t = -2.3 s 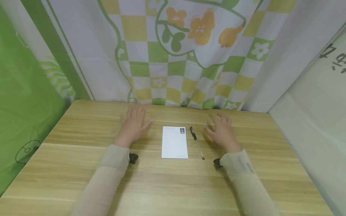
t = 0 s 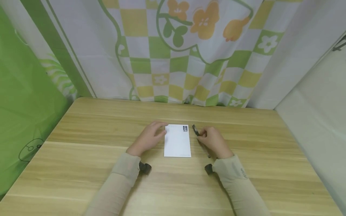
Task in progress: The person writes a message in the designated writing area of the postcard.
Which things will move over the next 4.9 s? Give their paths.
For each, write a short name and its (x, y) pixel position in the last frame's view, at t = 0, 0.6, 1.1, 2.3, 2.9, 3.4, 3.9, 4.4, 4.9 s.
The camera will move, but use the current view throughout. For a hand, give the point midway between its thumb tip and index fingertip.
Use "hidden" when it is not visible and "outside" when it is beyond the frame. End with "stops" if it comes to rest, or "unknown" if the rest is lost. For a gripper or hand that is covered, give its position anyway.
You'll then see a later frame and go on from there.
clear pen with black grip: (202, 143) (202, 142) (199, 140) (188, 146) (186, 146) (185, 145) (183, 144) (184, 136) (189, 132)
black pen cap: (195, 128) (193, 129) (190, 130) (175, 132) (173, 133) (172, 134) (170, 132) (169, 127) (170, 128)
right hand: (201, 137) (201, 137) (198, 137) (186, 141) (184, 142) (183, 141) (184, 139) (184, 135) (184, 133)

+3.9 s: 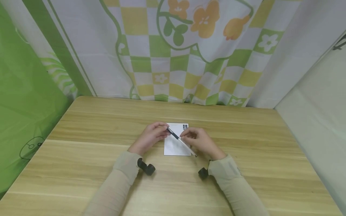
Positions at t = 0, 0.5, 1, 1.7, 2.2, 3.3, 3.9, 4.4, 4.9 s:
clear pen with black grip: (183, 143) (185, 135) (189, 131) (191, 129) (191, 128) stops
right hand: (184, 138) (184, 134) (184, 132) (185, 128) stops

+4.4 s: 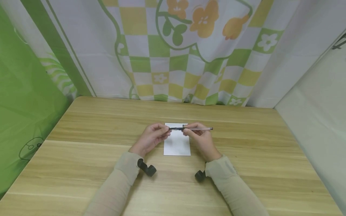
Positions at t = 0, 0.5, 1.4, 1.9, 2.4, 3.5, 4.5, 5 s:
black pen cap: (172, 128) (171, 128) (167, 123) (159, 119) (152, 116) (139, 117) (137, 118) (134, 118)
left hand: (171, 129) (169, 128) (163, 125) (157, 121) (150, 117) (140, 118) stops

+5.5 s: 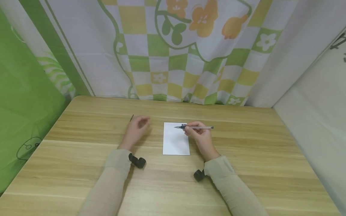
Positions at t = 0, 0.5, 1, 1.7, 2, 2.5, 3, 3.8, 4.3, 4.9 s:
clear pen with black grip: (194, 127) (194, 127) (195, 127) (193, 124) (189, 122) (185, 121) (184, 120) (181, 122) stops
left hand: (153, 120) (162, 126) (167, 130) unknown
right hand: (188, 126) (188, 126) (189, 126) (187, 122) (182, 120) (179, 119) (178, 119) (176, 123) stops

